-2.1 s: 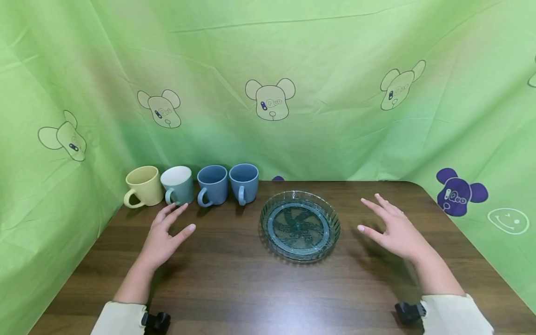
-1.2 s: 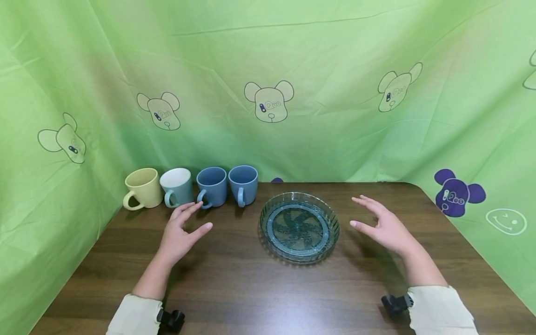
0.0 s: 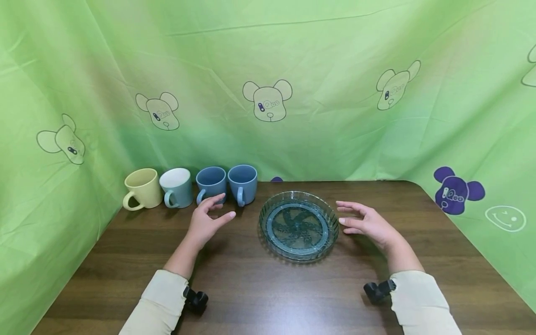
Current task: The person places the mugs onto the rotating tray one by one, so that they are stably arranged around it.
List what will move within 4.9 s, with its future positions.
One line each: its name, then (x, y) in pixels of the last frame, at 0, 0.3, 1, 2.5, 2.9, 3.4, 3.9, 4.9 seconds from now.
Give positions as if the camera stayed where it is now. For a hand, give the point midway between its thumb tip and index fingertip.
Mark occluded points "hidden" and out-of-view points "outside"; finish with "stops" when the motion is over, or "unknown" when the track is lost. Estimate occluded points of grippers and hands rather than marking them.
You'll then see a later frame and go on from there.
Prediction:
blue mug: (243, 184) (243, 184) (243, 184) (242, 185) (242, 186) (251, 187) (255, 186) (264, 186)
left hand: (244, 203) (249, 201) (252, 197) (246, 197) (243, 196) (248, 196) (249, 194) (255, 190)

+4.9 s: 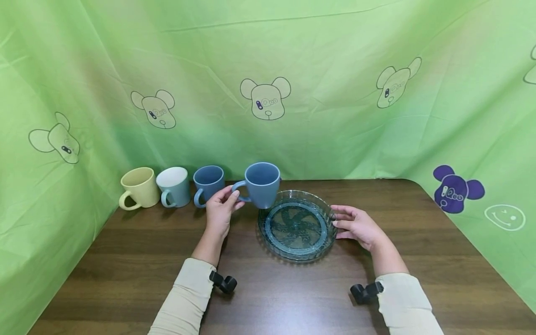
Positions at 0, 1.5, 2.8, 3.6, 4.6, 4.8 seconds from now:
blue mug: (262, 185) (280, 196) (284, 196) (297, 197) stops
left hand: (253, 189) (270, 200) (273, 199) (271, 198) (259, 202) (256, 203)
right hand: (346, 215) (346, 215) (347, 215) (339, 205) (344, 212) (345, 213)

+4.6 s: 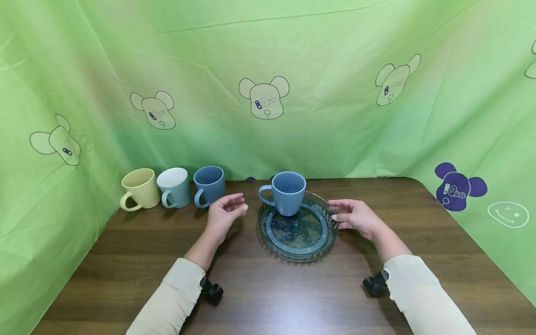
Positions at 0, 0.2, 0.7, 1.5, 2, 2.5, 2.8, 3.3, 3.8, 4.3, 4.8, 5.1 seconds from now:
left hand: (259, 201) (256, 202) (248, 203) (231, 204) (219, 203) (212, 201) (210, 201) (211, 200) (215, 200) (214, 199) (210, 199) (208, 199)
right hand: (345, 211) (346, 212) (347, 214) (348, 219) (347, 223) (352, 220) (351, 216) (346, 209) (343, 204) (344, 208) (347, 212) (348, 214)

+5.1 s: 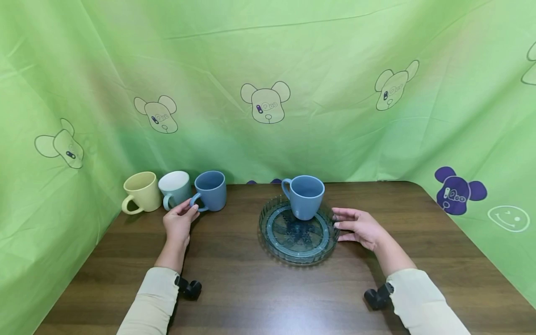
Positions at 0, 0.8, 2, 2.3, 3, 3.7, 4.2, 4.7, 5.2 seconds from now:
blue mug: (211, 191) (220, 196) (235, 191) (239, 190) (247, 190) (256, 192) (264, 194) (272, 198) (276, 201)
left hand: (209, 202) (214, 204) (226, 198) (229, 197) (236, 197) (245, 197) (253, 198) (261, 202) (266, 206)

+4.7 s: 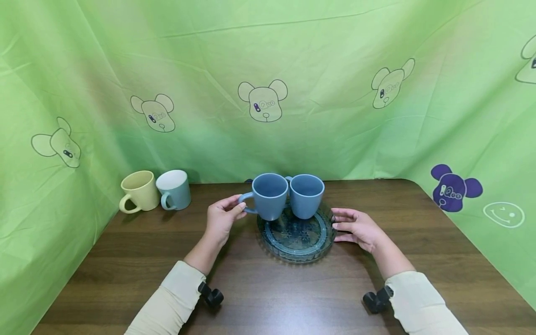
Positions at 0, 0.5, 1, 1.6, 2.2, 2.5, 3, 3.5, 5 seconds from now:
blue mug: (270, 196) (274, 200) (276, 198) (278, 198) (277, 196) (276, 196) (285, 194) stops
left hand: (258, 200) (264, 204) (267, 206) (272, 211) (272, 208) (272, 208) (265, 205) (256, 208) (222, 209)

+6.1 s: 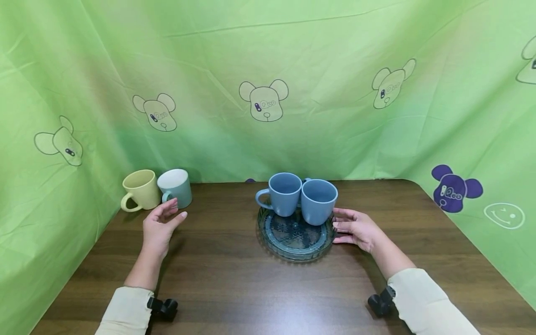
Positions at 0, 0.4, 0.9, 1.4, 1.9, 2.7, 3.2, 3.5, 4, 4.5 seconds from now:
teal mug with white interior: (175, 188) (175, 188) (175, 188) (175, 188) (175, 188) (176, 190) (177, 191) (178, 193) (184, 196) (192, 194)
left hand: (195, 206) (188, 206) (183, 204) (181, 201) (183, 201) (180, 201) (178, 203) (178, 204) (182, 207) (188, 205)

